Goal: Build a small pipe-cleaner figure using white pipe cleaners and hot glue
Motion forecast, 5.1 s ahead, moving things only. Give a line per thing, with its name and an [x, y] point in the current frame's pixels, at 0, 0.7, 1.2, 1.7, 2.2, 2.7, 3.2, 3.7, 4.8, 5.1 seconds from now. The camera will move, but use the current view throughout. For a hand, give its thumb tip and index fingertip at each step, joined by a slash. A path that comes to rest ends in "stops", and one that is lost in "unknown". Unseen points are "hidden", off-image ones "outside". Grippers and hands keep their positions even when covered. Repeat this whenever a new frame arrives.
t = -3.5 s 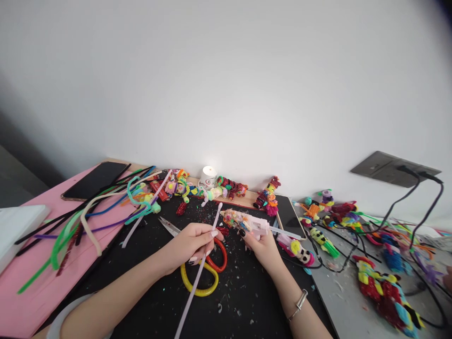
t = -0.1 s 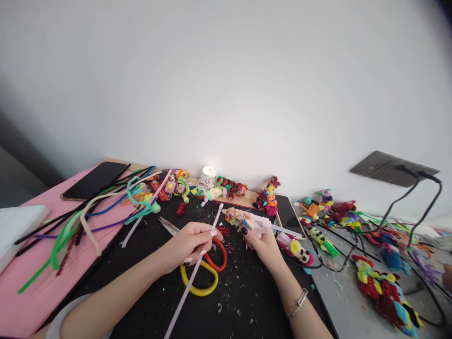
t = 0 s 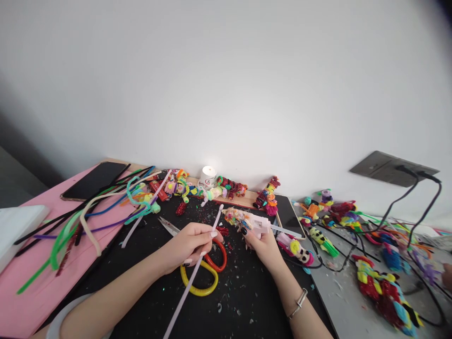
pinkish-white pipe cleaner: [196, 270] [196, 270] [196, 270] [196, 270] [196, 270] [196, 270] [196, 270] [196, 270] [196, 281] [195, 285]
left hand: [217, 233]/[223, 242] [218, 231]/[222, 241] [217, 232]/[221, 241] [216, 232]/[221, 241] [217, 231]/[221, 242] [217, 231]/[221, 240] [216, 232]/[221, 241] [216, 232]/[221, 241] [222, 261]/[223, 278] [223, 270]/[222, 287]
right hand: [243, 229]/[240, 225] [242, 229]/[239, 226] [241, 232]/[239, 227] [242, 229]/[239, 225] [243, 228]/[239, 225] [242, 232]/[238, 227] [243, 229]/[239, 225] [242, 230]/[239, 223] [252, 231]/[239, 241] [244, 234]/[237, 261]

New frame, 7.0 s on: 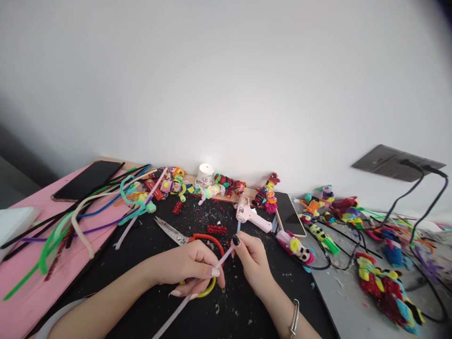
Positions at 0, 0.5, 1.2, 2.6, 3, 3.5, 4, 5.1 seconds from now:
left hand: [221, 273]/[221, 294] [223, 274]/[223, 293] [223, 269]/[224, 288] [223, 270]/[226, 287] [224, 270]/[225, 287] [223, 269]/[224, 285] [223, 266]/[224, 282] [223, 259]/[225, 273]
right hand: [233, 238]/[235, 259] [230, 240]/[234, 257] [238, 234]/[233, 253] [230, 240]/[230, 252] [229, 241]/[228, 251] [231, 239]/[230, 253] [231, 238]/[229, 255] [239, 235]/[232, 242]

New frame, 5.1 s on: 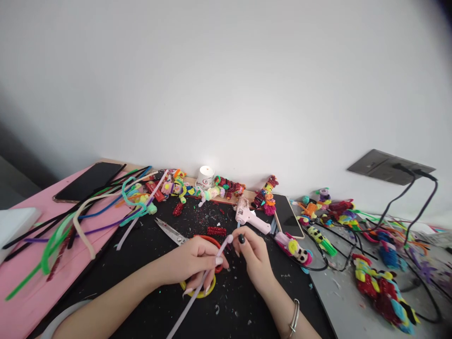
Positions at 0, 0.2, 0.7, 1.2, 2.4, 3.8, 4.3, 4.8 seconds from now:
pinkish-white pipe cleaner: [200, 286] [198, 279] [198, 272] [197, 272] [197, 272] [195, 272] stops
pale pink hot glue gun: [246, 216] [246, 216] [247, 217] [247, 225] [244, 226] [243, 228] stops
left hand: [224, 259]/[225, 273] [220, 242]/[224, 254] [215, 227]/[218, 241] [216, 228]/[216, 241] [215, 229]/[217, 244] stops
right hand: [239, 236]/[232, 243] [251, 226]/[249, 216] [251, 225]/[250, 210] [238, 233]/[234, 222] [236, 233]/[232, 218] [237, 236]/[233, 225] stops

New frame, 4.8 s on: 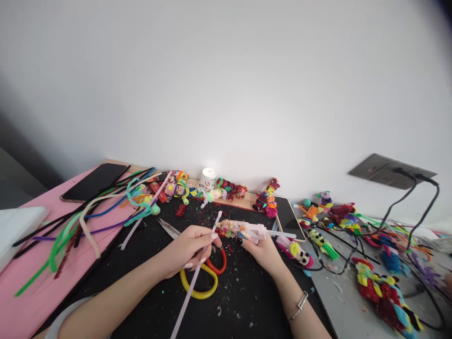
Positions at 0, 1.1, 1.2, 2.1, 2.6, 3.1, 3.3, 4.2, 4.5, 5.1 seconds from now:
pinkish-white pipe cleaner: [196, 274] [195, 274] [195, 274] [194, 274] [195, 278] [198, 287] [199, 289] stops
pale pink hot glue gun: [244, 231] [247, 226] [246, 227] [246, 230] [245, 220] stops
left hand: [219, 234]/[220, 248] [218, 233]/[219, 247] [218, 233]/[220, 248] [218, 232]/[220, 247] [221, 240]/[220, 257] [227, 267]/[219, 289] [226, 270]/[218, 292] [228, 267]/[221, 289] [229, 268]/[221, 293] [230, 271]/[222, 295]
right hand: [239, 238]/[236, 229] [239, 235]/[237, 223] [239, 236]/[237, 225] [240, 238]/[238, 228] [255, 230]/[253, 209] [244, 236]/[236, 254] [240, 238]/[236, 259] [238, 238]/[232, 257] [237, 239]/[232, 258] [233, 242]/[232, 259]

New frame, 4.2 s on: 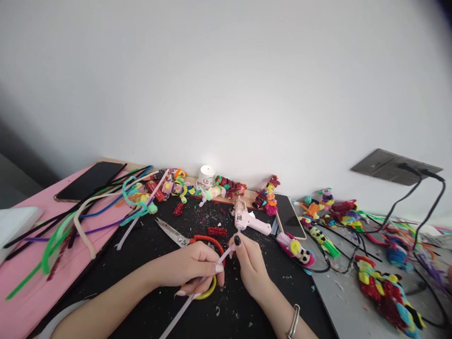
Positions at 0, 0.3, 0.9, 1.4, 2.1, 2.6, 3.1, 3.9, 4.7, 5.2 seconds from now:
pinkish-white pipe cleaner: [198, 287] [199, 289] [199, 290] [199, 289] [198, 287] [198, 288] [196, 289] [196, 288] [198, 275] [199, 274]
left hand: [226, 267]/[219, 290] [227, 268]/[219, 294] [228, 272]/[220, 297] [227, 269]/[220, 293] [225, 269]/[219, 292] [225, 267]/[220, 290] [225, 265]/[220, 289] [224, 258]/[221, 279] [214, 225]/[216, 236] [213, 224]/[215, 234]
right hand: [237, 238]/[231, 257] [236, 238]/[231, 257] [232, 242]/[230, 259] [232, 243]/[229, 258] [232, 241]/[228, 257] [229, 243]/[228, 257] [227, 244]/[227, 256] [253, 227]/[241, 234] [246, 223]/[249, 231] [250, 223]/[250, 243]

